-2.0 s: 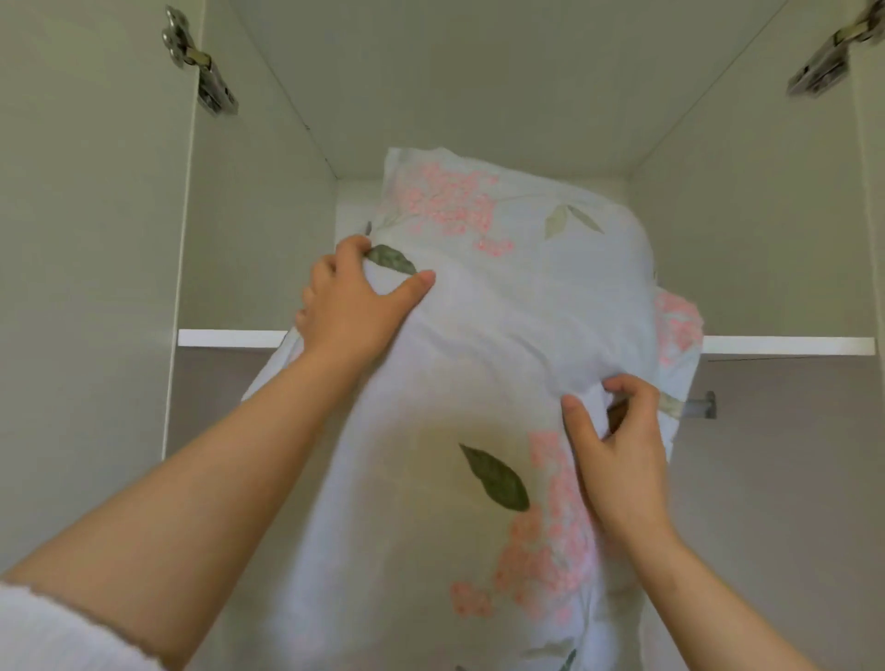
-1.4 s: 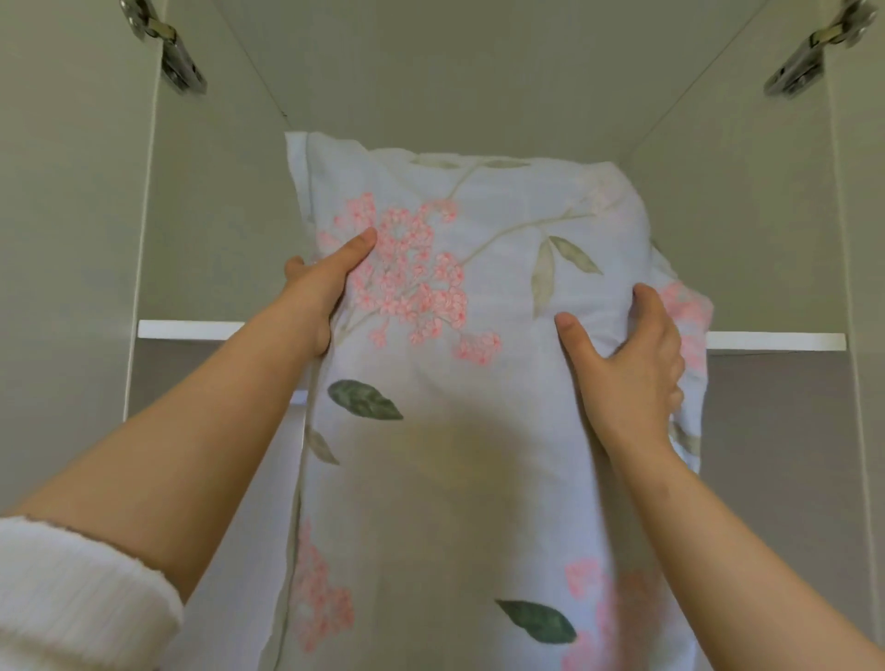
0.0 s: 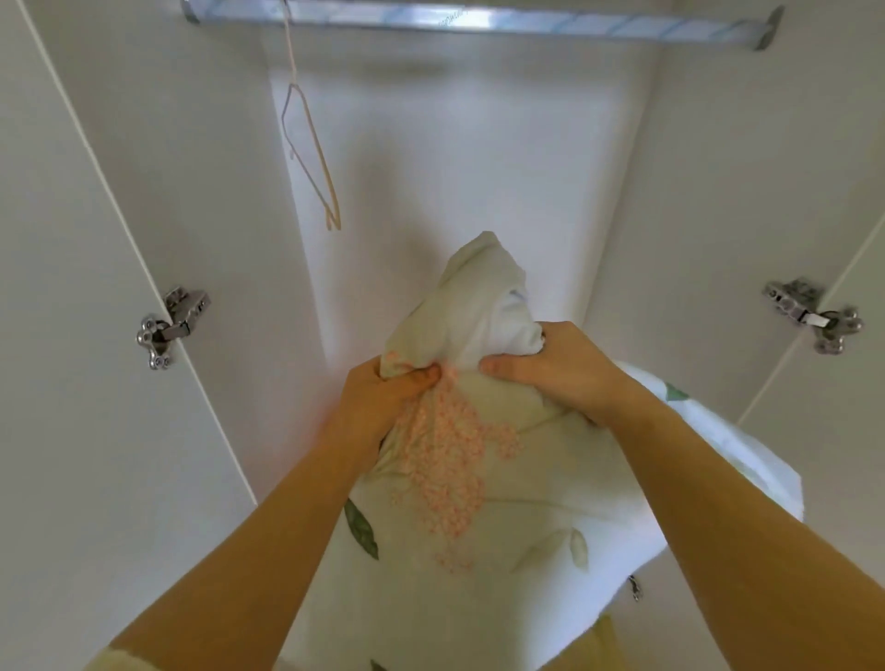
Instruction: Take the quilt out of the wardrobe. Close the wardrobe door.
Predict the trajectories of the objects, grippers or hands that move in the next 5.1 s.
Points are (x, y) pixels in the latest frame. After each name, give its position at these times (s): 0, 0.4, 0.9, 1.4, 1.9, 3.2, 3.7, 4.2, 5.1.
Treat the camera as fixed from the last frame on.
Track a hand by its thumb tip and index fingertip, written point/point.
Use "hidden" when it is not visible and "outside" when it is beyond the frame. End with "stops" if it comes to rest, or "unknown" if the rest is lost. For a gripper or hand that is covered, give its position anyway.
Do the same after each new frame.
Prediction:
floral pillow-like quilt: (498, 484) (521, 570) outside outside outside (647, 590) (646, 650) outside outside
white wardrobe door: (83, 429) (83, 429) (83, 429) (83, 429) outside (342, 308) (318, 244) stops
white wardrobe door: (837, 429) (837, 429) (837, 429) (837, 429) (837, 429) (837, 429) (837, 429) outside outside
left hand: (440, 367)/(433, 355) (428, 481)/(407, 435) (246, 670)/(237, 645) outside outside (540, 440)/(461, 398) (605, 603)/(634, 489) outside outside
right hand: (474, 364)/(486, 351) (470, 470)/(487, 467) (321, 600)/(336, 592) outside outside (584, 486)/(582, 489) (606, 555)/(612, 545) outside outside

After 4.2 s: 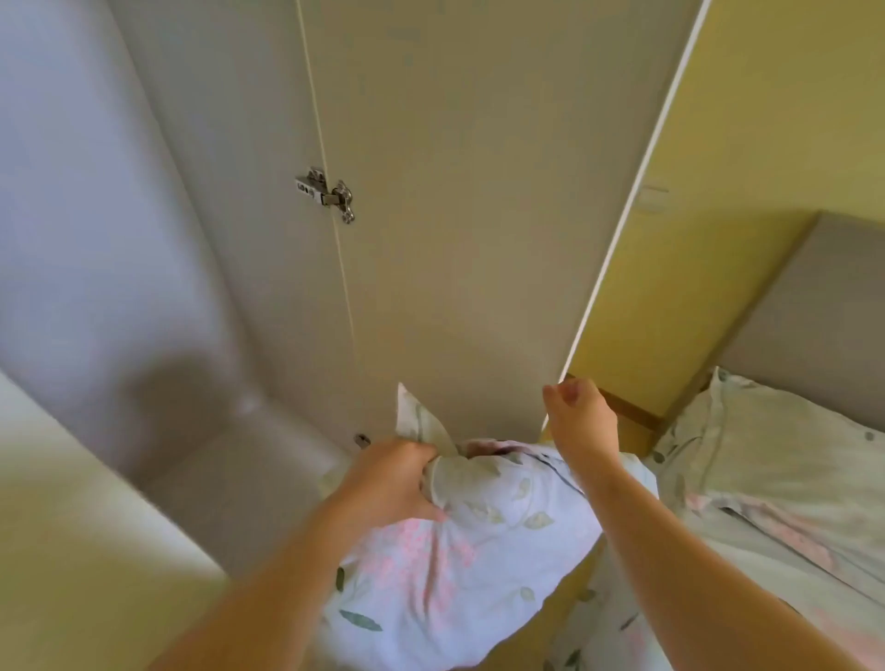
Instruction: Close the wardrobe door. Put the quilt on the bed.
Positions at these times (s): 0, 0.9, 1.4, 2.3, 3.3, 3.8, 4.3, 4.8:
floral pillow-like quilt: (463, 546) (366, 639) outside (34, 603) outside outside hidden hidden
white wardrobe door: (484, 221) (403, 243) (179, 234) (157, 190) (134, 327) hidden hidden hidden
left hand: (446, 510)/(430, 480) (318, 591)/(298, 525) outside (11, 527)/outside outside unknown
right hand: (549, 378)/(549, 388) (421, 411)/(447, 422) (124, 460)/(155, 400) (54, 405)/(36, 308) outside unknown

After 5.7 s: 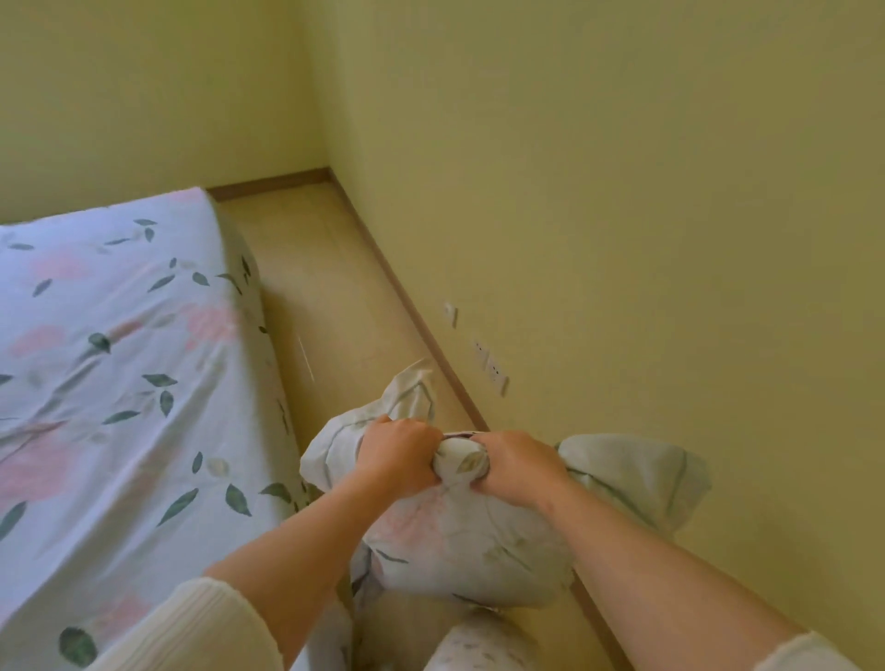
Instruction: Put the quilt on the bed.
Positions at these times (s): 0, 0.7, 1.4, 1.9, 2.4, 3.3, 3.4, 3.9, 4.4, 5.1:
floral pillow-like quilt: (477, 526) (371, 266) (283, 156) (245, 103) (178, 77) outside outside outside outside outside
left hand: (452, 461)/(439, 451) (339, 226)/(333, 229) (252, 126)/(253, 126) (217, 80)/(216, 80) (142, 59)/(143, 62) outside outside outside outside outside
right hand: (467, 476)/(441, 440) (353, 230)/(344, 226) (263, 125)/(258, 125) (228, 76)/(222, 79) (159, 54)/(152, 59) outside outside outside outside outside

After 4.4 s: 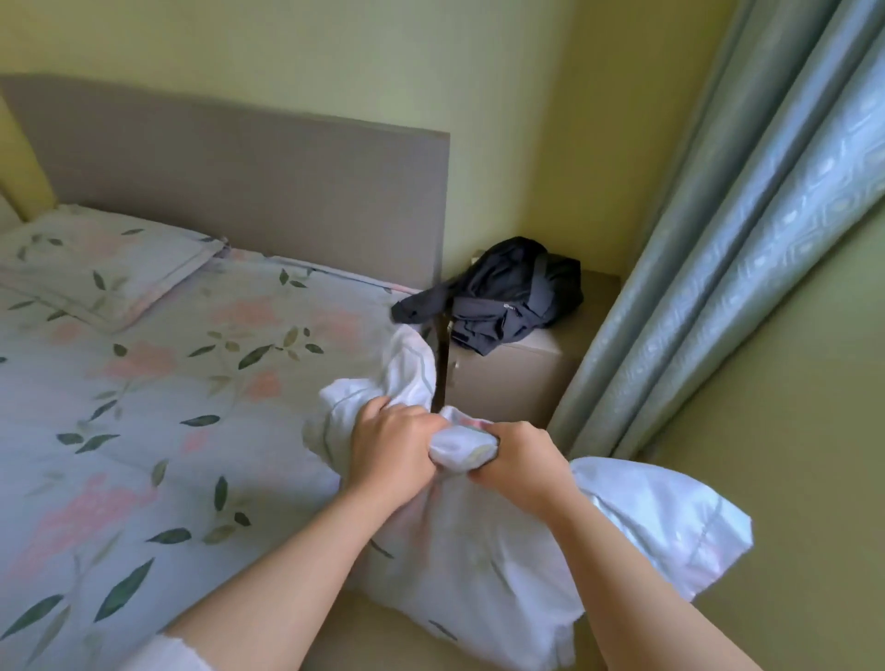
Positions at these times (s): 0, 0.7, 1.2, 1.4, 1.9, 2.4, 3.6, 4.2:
floral pillow-like quilt: (498, 533) (376, 185) (253, 116) (236, 158) (295, 255) (323, 279) (318, 292) (302, 287)
left hand: (430, 461)/(433, 453) (330, 128)/(325, 85) (213, 59)/(177, 14) (214, 131)/(193, 94) (281, 221)/(279, 215) (302, 257)/(306, 258) (298, 264)/(283, 283) (288, 285)/(275, 277)
right hand: (468, 458)/(457, 419) (355, 116)/(368, 124) (243, 49)/(254, 50) (254, 112)/(263, 106) (336, 215)/(341, 223) (349, 253)/(349, 251) (319, 264)/(332, 279) (316, 275)/(321, 266)

